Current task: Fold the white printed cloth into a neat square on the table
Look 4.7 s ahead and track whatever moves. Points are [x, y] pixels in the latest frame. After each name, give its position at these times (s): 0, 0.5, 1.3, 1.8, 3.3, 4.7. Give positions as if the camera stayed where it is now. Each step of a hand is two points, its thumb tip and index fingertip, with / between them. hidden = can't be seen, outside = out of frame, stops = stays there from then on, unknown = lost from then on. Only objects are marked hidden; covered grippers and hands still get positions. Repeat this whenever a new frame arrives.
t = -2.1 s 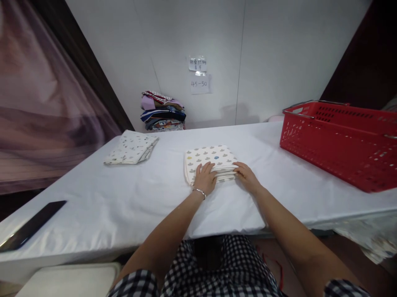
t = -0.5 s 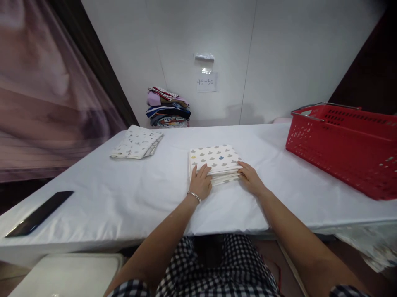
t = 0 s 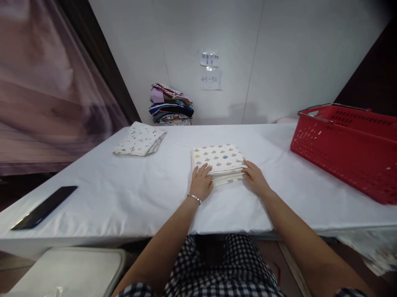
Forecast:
left hand: [210, 181]/[212, 183] [211, 183]/[212, 184] [210, 184]/[209, 188] [208, 173]/[206, 165] stops
right hand: [246, 175]/[242, 174] [248, 178]/[242, 175] [228, 185]/[221, 174] [226, 170]/[224, 163] [214, 148]/[215, 143] [243, 159]/[251, 156]

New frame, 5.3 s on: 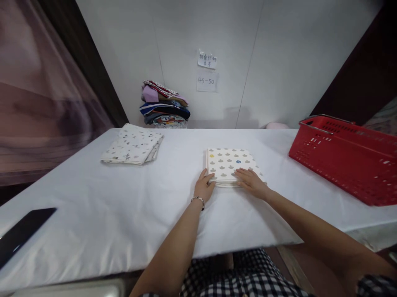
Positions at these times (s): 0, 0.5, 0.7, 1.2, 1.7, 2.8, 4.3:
white cloth with animal print: [232, 167] [232, 167] [233, 167] [232, 166] [230, 167] [232, 168] [216, 175]
left hand: [213, 183]/[214, 174] [206, 180]/[211, 175] [211, 180]/[209, 172] [207, 183]/[209, 174] [208, 182]/[209, 173] [210, 180]/[211, 173] [196, 168]/[191, 167]
right hand: [238, 183]/[233, 174] [233, 180]/[228, 179] [230, 182]/[226, 180] [225, 175]/[220, 173] [210, 160]/[210, 153] [244, 156]/[248, 152] [195, 182]/[196, 177]

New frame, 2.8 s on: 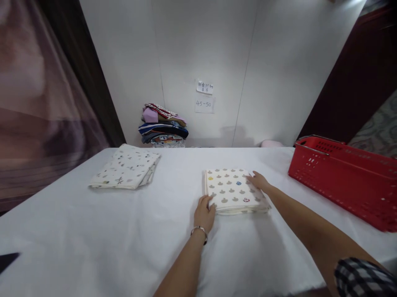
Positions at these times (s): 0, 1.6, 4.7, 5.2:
white cloth with animal print: [234, 191] [219, 201] stops
left hand: [212, 206]/[213, 198] [197, 192]/[192, 191] unknown
right hand: [246, 177]/[250, 172] [196, 211]/[197, 204] [229, 175]/[231, 178] [239, 186]/[242, 193]

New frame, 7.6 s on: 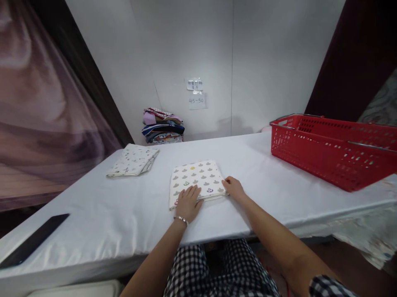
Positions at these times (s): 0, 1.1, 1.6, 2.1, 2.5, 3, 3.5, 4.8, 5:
left hand: [201, 200]/[201, 189] [203, 202]/[201, 190] [202, 202]/[202, 190] [202, 202]/[201, 190] [189, 204]/[187, 194] [177, 204]/[180, 197] [185, 202]/[184, 198] [195, 199]/[197, 201] [195, 201]/[197, 201]
right hand: [223, 180]/[225, 184] [218, 169]/[219, 173] [214, 163]/[216, 166] [213, 163]/[214, 162] [208, 178]/[207, 176] [212, 198]/[208, 192] [212, 194]/[209, 190] [212, 196]/[206, 191] [212, 196]/[205, 191]

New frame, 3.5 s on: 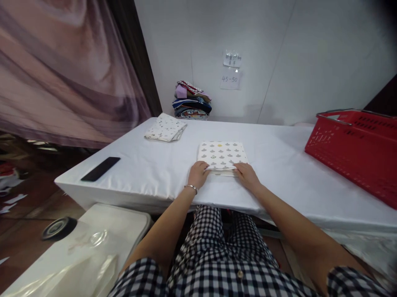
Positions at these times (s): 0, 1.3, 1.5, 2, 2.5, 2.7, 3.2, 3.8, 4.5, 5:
left hand: [210, 171]/[210, 167] [219, 171]/[220, 173] [219, 172]/[220, 173] [208, 174]/[209, 173] [202, 172]/[204, 169] [202, 173]/[203, 170] [204, 172]/[203, 168] [204, 178]/[206, 176] [215, 172]/[218, 166] [229, 170]/[229, 167]
right hand: [236, 170]/[232, 166] [235, 171]/[230, 166] [235, 172]/[230, 166] [234, 172]/[230, 166] [234, 172]/[231, 166] [235, 172]/[232, 165] [236, 172]/[235, 164] [245, 172]/[238, 163] [248, 173]/[240, 163] [252, 169]/[253, 162]

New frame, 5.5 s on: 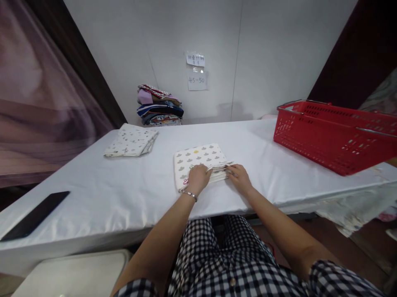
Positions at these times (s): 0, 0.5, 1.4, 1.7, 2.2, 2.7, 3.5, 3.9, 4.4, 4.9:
left hand: [212, 170]/[207, 174] [191, 167]/[190, 165] [182, 170]/[182, 167] [187, 163]/[185, 159] [195, 161]/[191, 157] [199, 160]/[195, 155] [200, 160]/[195, 153] [203, 161]/[199, 153] [203, 159]/[199, 152] [206, 169]/[204, 161]
right hand: [231, 173]/[225, 170] [223, 178]/[217, 175] [210, 180]/[207, 178] [209, 179]/[206, 178] [210, 183]/[205, 181] [205, 183]/[202, 182] [204, 188]/[200, 186] [199, 185]/[194, 182] [199, 188]/[195, 186] [203, 191]/[196, 186]

